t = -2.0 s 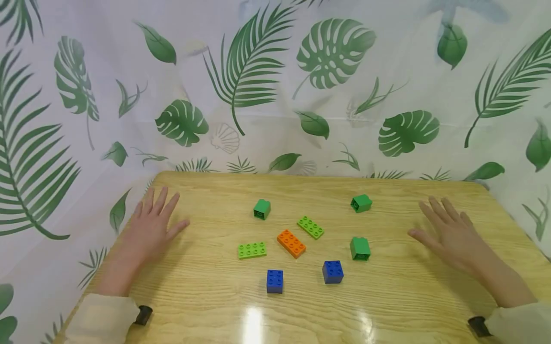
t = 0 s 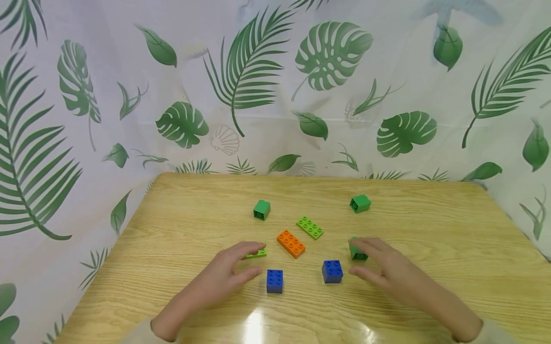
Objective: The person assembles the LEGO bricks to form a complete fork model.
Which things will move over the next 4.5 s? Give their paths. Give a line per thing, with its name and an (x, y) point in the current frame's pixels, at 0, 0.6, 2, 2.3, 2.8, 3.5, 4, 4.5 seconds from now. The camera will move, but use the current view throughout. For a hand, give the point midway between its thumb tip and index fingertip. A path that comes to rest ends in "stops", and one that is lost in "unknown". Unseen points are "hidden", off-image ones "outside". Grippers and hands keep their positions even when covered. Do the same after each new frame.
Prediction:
blue square brick: (332, 271) (332, 271) (323, 269) (315, 264) (296, 259) (279, 271) stops
left hand: (273, 250) (288, 266) (289, 270) stops
right hand: (351, 248) (336, 257) (323, 259) (318, 255) (300, 252) (285, 261) stops

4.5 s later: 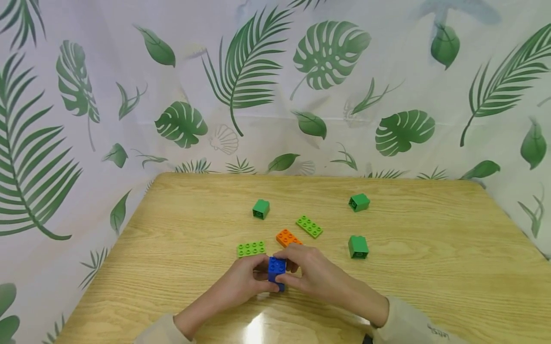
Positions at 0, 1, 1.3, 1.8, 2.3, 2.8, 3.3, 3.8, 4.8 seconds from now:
blue square brick: (278, 286) (278, 286) (277, 286) (277, 286) (278, 286) (278, 286) (278, 286) (272, 285) (240, 278)
blue square brick: (277, 269) (276, 271) (276, 270) (276, 271) (276, 271) (277, 271) (276, 271) (272, 273) (237, 265)
left hand: (288, 270) (287, 270) (286, 270) (287, 270) (286, 269) (287, 269) (286, 270) (281, 272) (249, 266)
right hand: (283, 262) (284, 265) (284, 266) (284, 266) (284, 265) (285, 266) (284, 267) (293, 265) (323, 239)

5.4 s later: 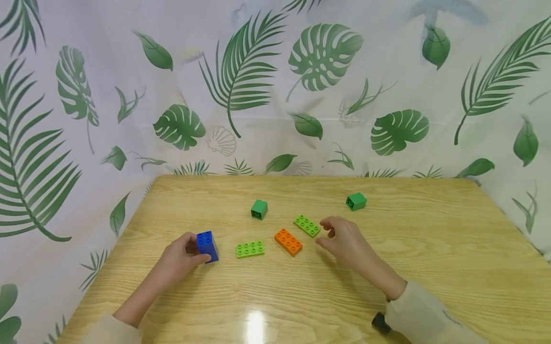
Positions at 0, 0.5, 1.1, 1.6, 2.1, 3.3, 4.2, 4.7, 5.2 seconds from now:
blue square brick: (209, 253) (202, 241) stops
blue square brick: (206, 242) (198, 229) stops
lime green flat plate: (250, 249) (250, 249) (250, 249) (250, 249) (250, 249) (251, 249) (252, 248) (257, 249) (272, 259)
lime green flat plate: (307, 226) (307, 226) (307, 225) (307, 225) (307, 225) (306, 224) (305, 226) (311, 235) (321, 255)
left hand: (221, 245) (214, 232) (214, 217) (243, 220) (261, 232) (265, 243) (265, 243) (270, 243) (284, 253)
right hand: (323, 227) (321, 222) (319, 221) (319, 222) (318, 222) (314, 223) (314, 223) (319, 232) (326, 249)

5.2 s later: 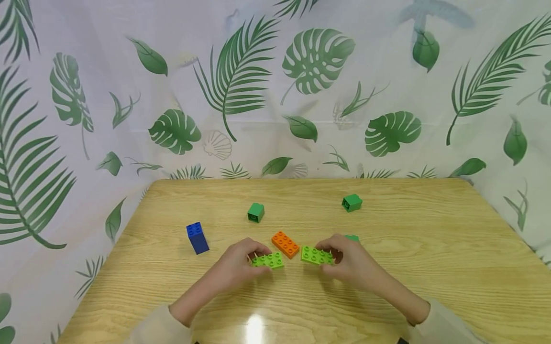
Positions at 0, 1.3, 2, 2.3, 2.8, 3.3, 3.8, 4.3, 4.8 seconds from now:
lime green flat plate: (269, 261) (291, 283) stops
lime green flat plate: (317, 256) (323, 285) stops
left hand: (281, 255) (300, 276) stops
right hand: (323, 251) (327, 277) (323, 278) (323, 277) (322, 278) (322, 279) (322, 278) (321, 270) (344, 244)

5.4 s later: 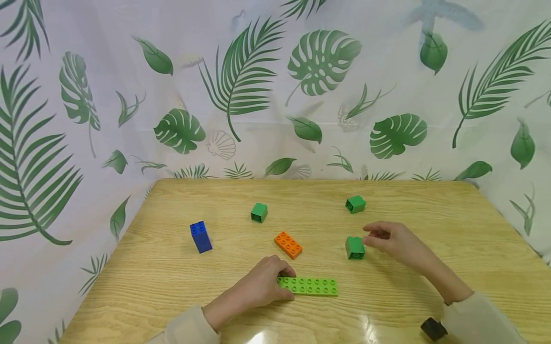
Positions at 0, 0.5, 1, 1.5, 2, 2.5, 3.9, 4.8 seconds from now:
green square brick: (355, 247) (355, 247) (355, 248) (357, 251) (356, 256) (348, 265) (333, 280) (332, 282)
left hand: (303, 279) (303, 279) (302, 279) (303, 279) (304, 279) (308, 277) (315, 279) (316, 279)
right hand: (363, 228) (358, 232) (355, 237) (356, 242) (352, 246) (346, 256) (332, 273) (330, 275)

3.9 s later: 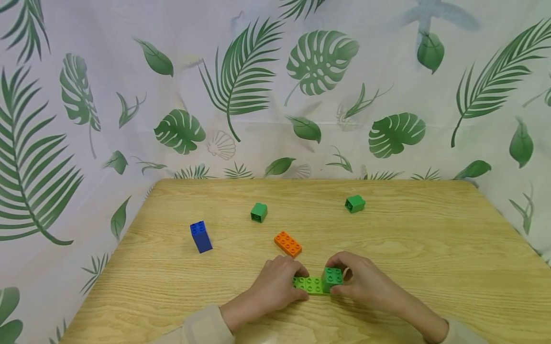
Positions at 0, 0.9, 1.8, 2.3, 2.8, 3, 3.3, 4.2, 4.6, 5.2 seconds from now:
right hand: (331, 271) (330, 274) (330, 275) (330, 277) (334, 270) (345, 251) (363, 223) (368, 198) (363, 196) (358, 199)

